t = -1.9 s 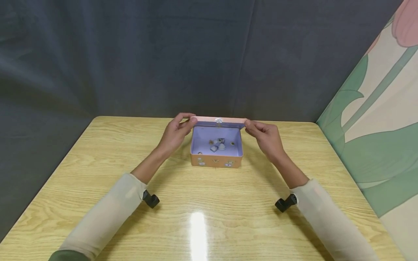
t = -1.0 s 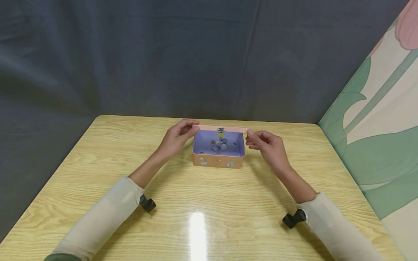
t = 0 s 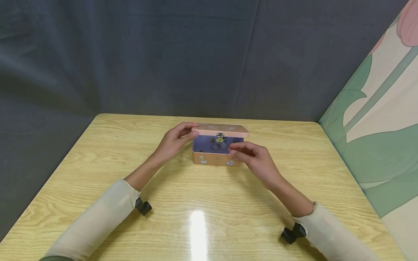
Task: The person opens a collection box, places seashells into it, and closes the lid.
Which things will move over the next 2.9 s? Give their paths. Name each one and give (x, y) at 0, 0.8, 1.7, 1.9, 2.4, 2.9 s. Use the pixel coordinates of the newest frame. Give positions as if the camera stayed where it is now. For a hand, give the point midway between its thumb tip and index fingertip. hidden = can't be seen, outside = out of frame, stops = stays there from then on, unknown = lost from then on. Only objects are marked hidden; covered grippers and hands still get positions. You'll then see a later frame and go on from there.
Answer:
left hand: (202, 130) (202, 135) (201, 143) (201, 144) (202, 147) (202, 148)
right hand: (236, 150) (227, 154) (227, 162) (227, 163) stops

